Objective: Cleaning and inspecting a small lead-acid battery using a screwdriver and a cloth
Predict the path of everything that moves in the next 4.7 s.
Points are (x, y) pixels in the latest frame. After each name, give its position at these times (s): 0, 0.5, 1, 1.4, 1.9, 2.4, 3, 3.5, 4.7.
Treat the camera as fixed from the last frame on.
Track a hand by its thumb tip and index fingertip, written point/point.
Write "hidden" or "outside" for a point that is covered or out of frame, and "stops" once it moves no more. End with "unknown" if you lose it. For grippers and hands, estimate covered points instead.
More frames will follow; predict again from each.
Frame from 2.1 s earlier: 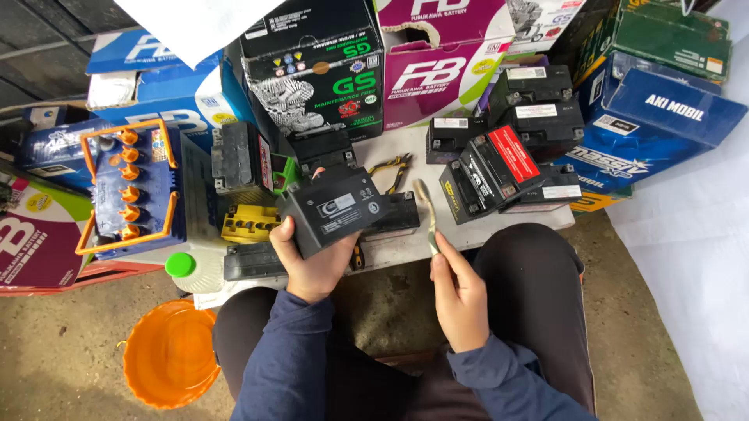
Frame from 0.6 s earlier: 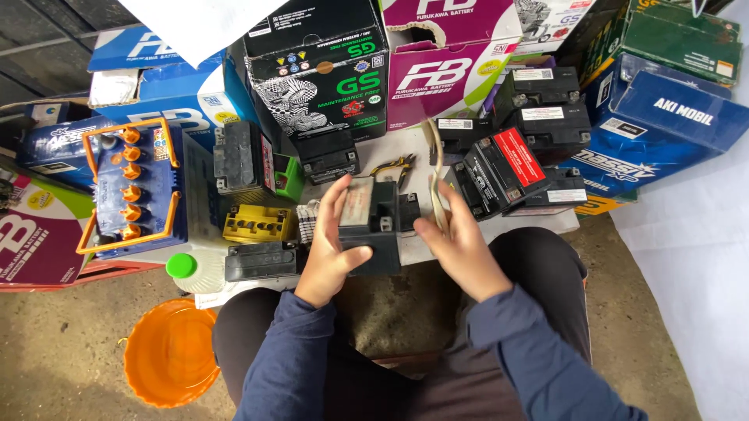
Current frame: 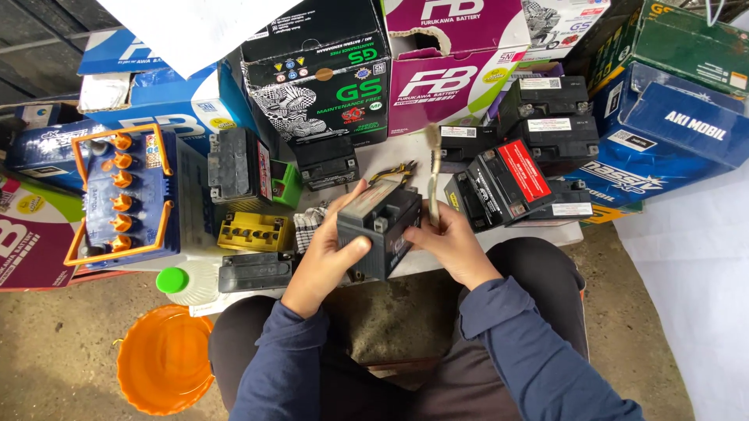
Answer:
small black battery with white label: (380, 227) (373, 210) (377, 216) stops
old toothbrush: (433, 178) (429, 185) (443, 209) (438, 219) (450, 245) (384, 252) (388, 250) (372, 246) (385, 247)
left hand: (370, 243)/(365, 189) (386, 239)/(350, 189) (382, 248)/(359, 192) (375, 248)/(356, 194) (373, 248)/(355, 192) (374, 250)/(355, 194) stops
right hand: (400, 232)/(410, 218) (393, 229)/(404, 200) (462, 239)/(460, 227) (456, 248)/(451, 229) (463, 267)/(462, 250) (410, 283)/(399, 257) (420, 281)/(408, 255) (407, 278)/(388, 250) (429, 272)/(405, 248)

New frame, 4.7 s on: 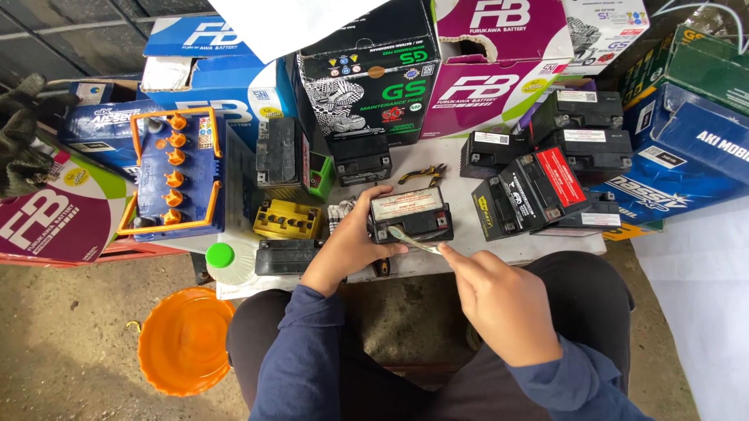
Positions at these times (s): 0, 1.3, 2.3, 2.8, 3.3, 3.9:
old toothbrush: (421, 244) (401, 241) (424, 247) (426, 249) (427, 248) (449, 253)
right hand: (464, 271)/(442, 246) (436, 272)/(420, 245) (454, 278)/(442, 254) (462, 282)/(447, 252) (462, 276)/(447, 251) (476, 291)/(468, 261)

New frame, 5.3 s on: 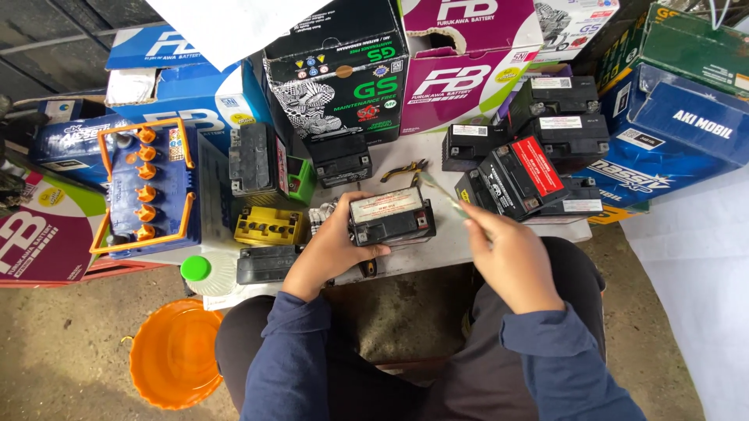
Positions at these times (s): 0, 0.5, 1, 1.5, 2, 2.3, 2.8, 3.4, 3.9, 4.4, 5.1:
old toothbrush: (449, 196) (454, 204) (448, 211) (427, 219) (440, 207) (434, 226) (437, 235) (437, 247) (442, 252) (405, 253) (395, 247)
right hand: (471, 228)/(457, 204) (475, 238)/(462, 214) (464, 244)/(453, 217) (449, 249)/(436, 226) (459, 240)/(448, 217) (449, 256)/(441, 231) (445, 274)/(443, 250) (441, 288)/(442, 262) (452, 295)/(453, 267) (443, 289)/(424, 256) (443, 275)/(412, 245)

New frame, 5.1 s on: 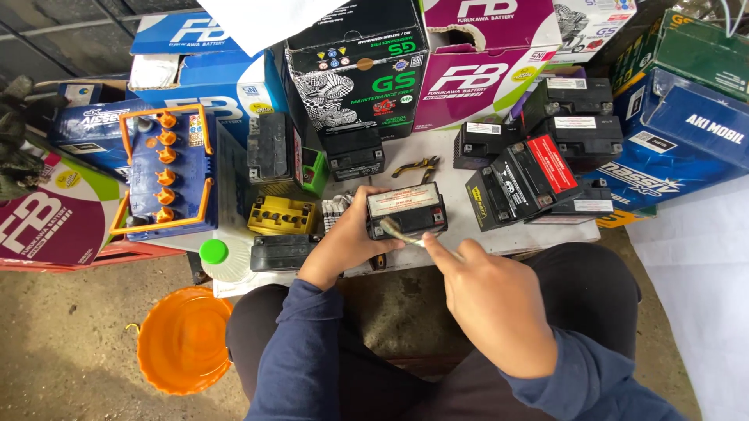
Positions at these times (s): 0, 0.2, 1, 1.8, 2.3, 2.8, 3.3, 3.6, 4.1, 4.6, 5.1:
old toothbrush: (412, 239) (423, 236) (402, 228) (405, 238) (409, 249) (427, 241) (428, 236) (426, 236) (438, 223) (427, 232) (451, 206)
right hand: (458, 267)/(428, 237) (473, 261)/(441, 234) (444, 245)/(417, 227) (437, 276)/(422, 243) (431, 286)/(425, 257) (451, 279)/(445, 246) (450, 275)/(441, 242) (451, 274)/(439, 240) (456, 264)/(448, 228) (452, 270)/(437, 240) (471, 243)/(457, 213)

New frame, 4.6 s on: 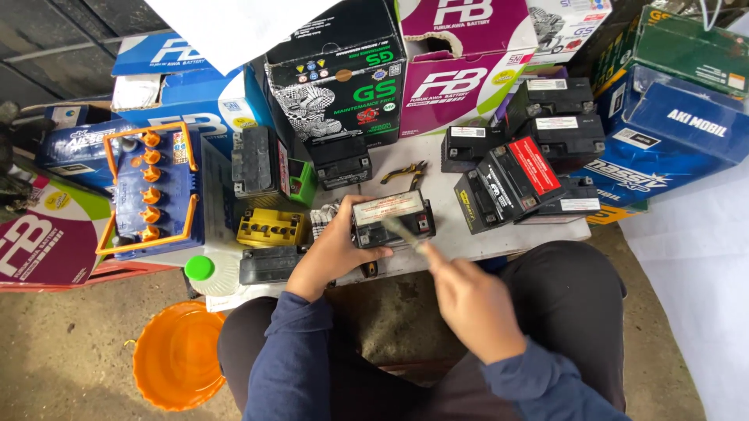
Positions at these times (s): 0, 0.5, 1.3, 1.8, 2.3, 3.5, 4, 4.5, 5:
old toothbrush: (412, 239) (421, 198) (410, 169) (405, 174) (432, 143) (423, 118) (415, 145) stops
white checkered cloth: (323, 219) (323, 219) (323, 219) (323, 219) (323, 219) (323, 219) (323, 219) (341, 215) (381, 160)
left hand: (390, 251)/(375, 200) (389, 253)/(378, 203) (388, 253)/(377, 203) (390, 254)/(376, 203) (387, 252)/(379, 200) (386, 251)/(380, 195) (328, 226)/(339, 178) (333, 223)/(343, 210) (359, 190)/(361, 155)
right hand: (439, 275)/(422, 247) (456, 248)/(441, 219) (460, 243)/(443, 219) (452, 246)/(436, 224) (460, 213)/(450, 188) (414, 183)/(424, 195) (410, 176)/(416, 173) (403, 174)/(410, 169) (360, 187)/(349, 174)

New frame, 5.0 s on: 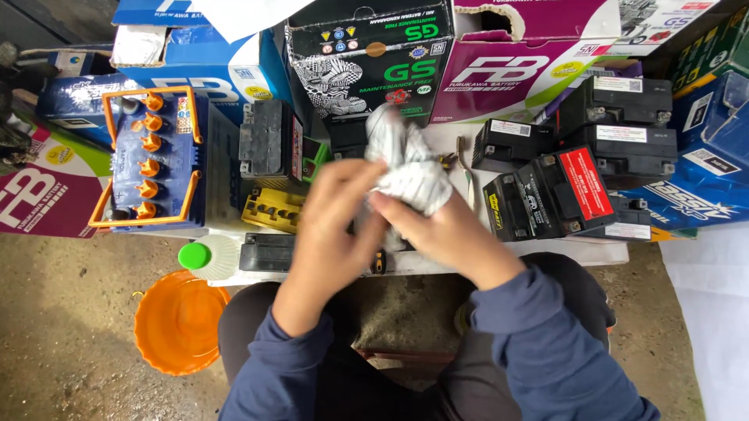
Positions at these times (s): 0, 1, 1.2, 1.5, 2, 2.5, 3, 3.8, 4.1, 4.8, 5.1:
small black battery with white label: hidden hidden (399, 227) (414, 215) (398, 218) (391, 215) (375, 210) (372, 210) (365, 210) (381, 203) (373, 203)
white checkered cloth: (406, 170) (369, 229) (406, 222) (503, 193) (465, 193) (464, 189) (423, 193) (415, 194) (399, 208) (444, 191) (401, 217)
left hand: (376, 202)/(383, 164) (404, 257)/(386, 198) (407, 261)/(386, 201) (415, 254)/(383, 198) (370, 215)/(347, 197) (340, 214)/(376, 159) (326, 206)/(355, 157) (347, 208)/(358, 168) (338, 203)/(353, 167) (352, 198)/(402, 194) (347, 193)/(399, 194)
right hand: (378, 200)/(367, 180) (388, 245)/(360, 210) (421, 249)/(407, 210) (498, 180)/(497, 176) (435, 192)/(444, 183) (434, 182)/(447, 170) (425, 206)/(424, 154) (408, 203)/(411, 161) (394, 221)/(392, 175) (442, 194)/(447, 160) (388, 229)/(408, 182)

